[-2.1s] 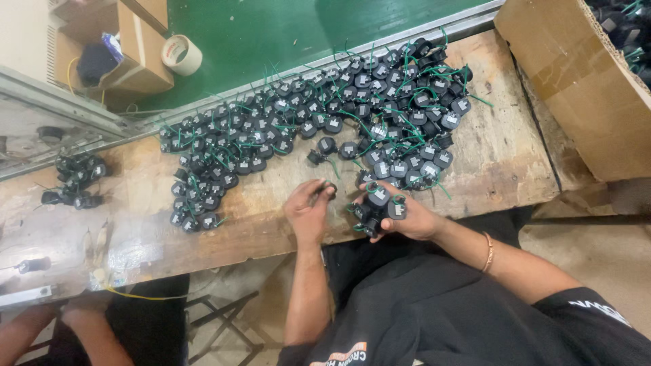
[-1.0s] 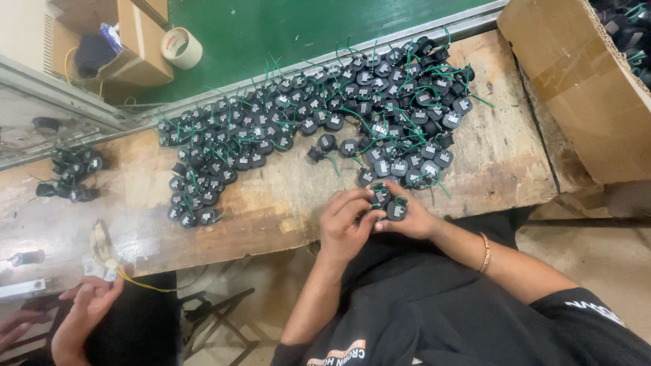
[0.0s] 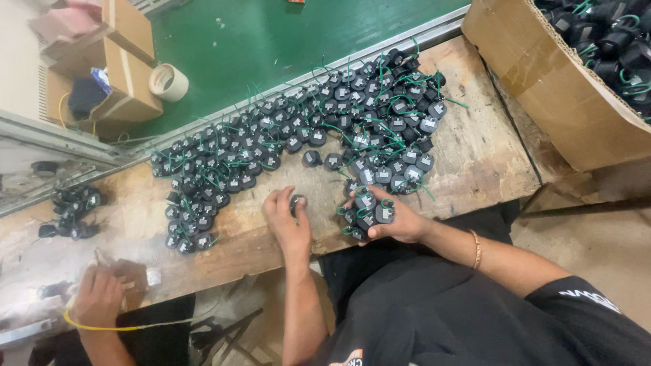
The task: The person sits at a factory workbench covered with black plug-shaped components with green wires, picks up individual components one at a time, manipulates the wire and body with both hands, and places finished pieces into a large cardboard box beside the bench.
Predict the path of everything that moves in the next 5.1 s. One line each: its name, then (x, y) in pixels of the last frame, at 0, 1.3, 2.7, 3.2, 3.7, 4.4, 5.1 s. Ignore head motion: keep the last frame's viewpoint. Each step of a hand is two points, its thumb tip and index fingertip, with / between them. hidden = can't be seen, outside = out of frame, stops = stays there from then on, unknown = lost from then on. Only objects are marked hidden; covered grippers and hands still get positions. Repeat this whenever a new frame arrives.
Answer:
black component with green wire: (298, 203) (364, 228) hidden hidden hidden hidden hidden
pile of black components with green wires: (305, 137) (305, 137) (305, 137) (305, 137) (305, 137) (311, 150) (311, 149)
left hand: (298, 202)/(291, 189) (364, 243)/(362, 232) (336, 205)/(331, 198) (333, 202)/(328, 194) (318, 117)/(291, 95) (333, 189)/(324, 175) (311, 210)/(288, 200)
right hand: (372, 235)/(352, 196) (374, 232)/(359, 189) (570, 94)/(605, 43) unknown

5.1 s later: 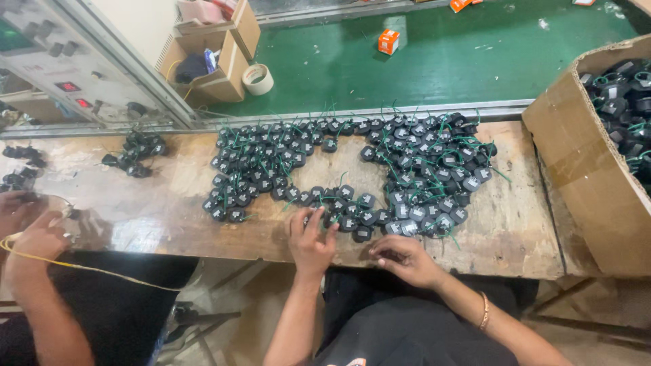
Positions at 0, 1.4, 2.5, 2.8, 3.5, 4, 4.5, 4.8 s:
pile of black components with green wires: (354, 173) (371, 173) (376, 172) (369, 174) stops
black component with green wire: hidden hidden hidden hidden (217, 174) (216, 174) (223, 215) (304, 252)
left hand: (337, 224)/(321, 207) (289, 159)/(282, 145) (283, 152)/(272, 142) (256, 120)/(236, 102) (230, 168)/(210, 159) (230, 160)/(200, 152) (230, 200)/(208, 192) (295, 236)/(298, 236)
right hand: (380, 261)/(375, 255) (341, 279)/(322, 256) (340, 280)/(323, 262) (337, 280)/(322, 265) (336, 278)/(324, 264) (337, 282)/(325, 270) (367, 299)/(361, 295) (378, 289)/(369, 248)

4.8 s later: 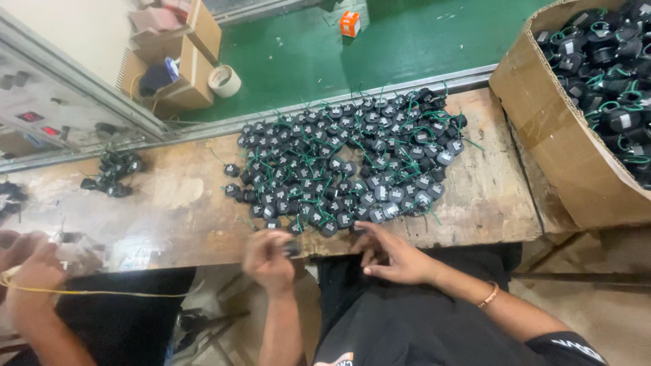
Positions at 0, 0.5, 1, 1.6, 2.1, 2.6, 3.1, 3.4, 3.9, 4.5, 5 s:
black component with green wire: (291, 248) (387, 254) (396, 262) (395, 275) (400, 260) (393, 263) (394, 273) (399, 257) (398, 265) (399, 257) (400, 272)
black component with green wire: hidden hidden hidden hidden hidden hidden hidden hidden (290, 191) (387, 246) (384, 255)
left hand: (280, 233)/(283, 234) (384, 264)/(378, 251) (321, 216)/(314, 209) (284, 188)/(280, 186) (285, 172)/(285, 166) (375, 234)/(377, 229) (396, 269)/(384, 252) (325, 196)/(316, 183) (290, 182)/(286, 179) (397, 235)/(392, 230) (405, 263)/(386, 252)
right hand: (369, 272)/(356, 234) (376, 268)/(374, 253) (383, 272)/(381, 256) (390, 283)/(375, 273) (390, 268)/(384, 258) (380, 278)/(377, 249) (384, 294)/(372, 262) (387, 278)/(377, 234) (389, 273)/(379, 268) (385, 269)/(383, 239) (385, 284)/(381, 260)

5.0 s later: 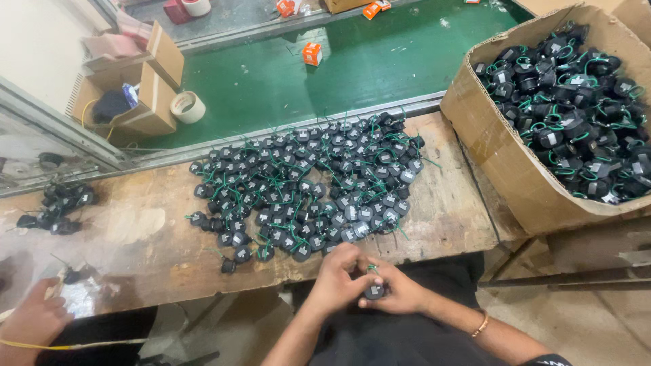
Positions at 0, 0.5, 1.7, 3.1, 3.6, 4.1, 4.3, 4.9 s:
black component with green wire: (374, 290) (380, 284) (383, 278) (398, 264) (390, 271) (403, 260) (405, 263) (412, 239)
black component with green wire: hidden hidden (259, 194) (382, 255) (376, 270) (388, 258) (391, 264) (400, 242)
left hand: (378, 280)/(359, 271) (371, 285)/(376, 266) (263, 197)/(264, 191) (373, 260)/(366, 255) (377, 255)/(372, 249) (258, 210)/(257, 193) (255, 207)/(249, 192) (258, 202)/(252, 191)
right hand: (361, 304)/(355, 279) (361, 299)/(356, 281) (363, 293)/(375, 282) (372, 269)/(372, 250) (366, 282)/(363, 266) (388, 274)/(378, 253) (393, 279)/(379, 263) (430, 251)/(398, 234)

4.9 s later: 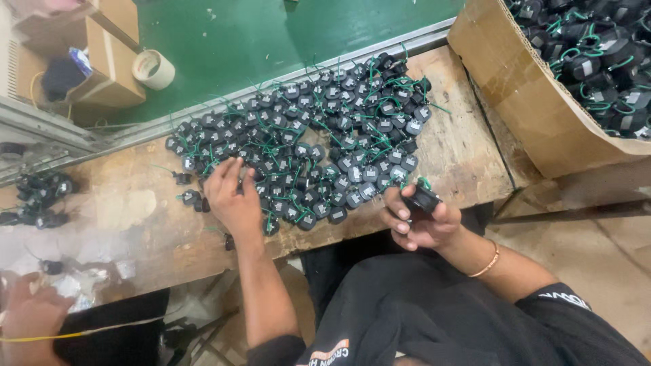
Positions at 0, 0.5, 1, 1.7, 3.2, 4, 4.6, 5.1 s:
black component with green wire: (425, 198) (419, 205) (402, 242) (398, 244) (411, 236) (405, 245) (404, 247) (389, 251)
black component with green wire: (412, 203) (401, 207) (382, 244) (373, 243) (390, 236) (385, 247) (382, 252) (373, 251)
black component with green wire: (242, 178) (376, 211) hidden hidden hidden hidden hidden (351, 262)
left hand: (252, 173)/(244, 162) (381, 217)/(377, 202) (369, 246)/(368, 237) (363, 249)/(362, 239) (312, 238)/(314, 238) (369, 252)/(369, 242) (365, 255)/(363, 250) (335, 262)/(335, 259)
right hand: (444, 209)/(409, 195) (414, 225)/(385, 196) (382, 263)/(362, 232) (378, 258)/(375, 235) (386, 260)/(380, 239) (382, 262)/(379, 239) (383, 268)/(378, 243) (374, 272)/(364, 248)

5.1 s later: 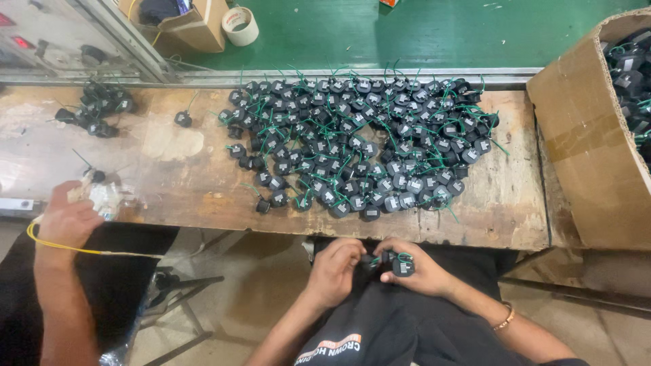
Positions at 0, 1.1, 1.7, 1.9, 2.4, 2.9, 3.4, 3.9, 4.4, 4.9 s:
black component with green wire: (403, 265) (407, 259) (411, 260) (409, 260) (408, 260) (409, 262) (409, 261) (406, 262) (417, 251) (421, 252)
black component with green wire: (388, 260) (393, 255) (397, 255) (394, 255) (393, 256) (395, 257) (395, 257) (393, 257) (401, 241) (399, 244)
black component with green wire: (368, 261) (183, 204) (183, 205) (189, 205) (186, 191) (182, 185) (182, 185) hidden hidden hidden
black component with green wire: (263, 205) (263, 205) (263, 205) (263, 205) (263, 205) (263, 205) (263, 205) (263, 205) (301, 208) (386, 244)
left hand: (350, 257)/(352, 254) (171, 195)/(168, 193) (201, 201)/(173, 203) (201, 202)/(173, 193) (195, 194)/(177, 184) (242, 202)/(237, 187) (260, 211)/(278, 192) (252, 207)/(248, 196) (297, 215)/(287, 213) (388, 248)/(385, 240)
right hand: (382, 281)/(379, 255) (385, 273)/(382, 255) (388, 273)/(386, 255) (387, 273)/(384, 255) (385, 274)/(383, 257) (387, 275)/(384, 257) (386, 275)/(384, 258) (385, 275)/(383, 259) (393, 263)/(385, 232) (393, 262)/(395, 239)

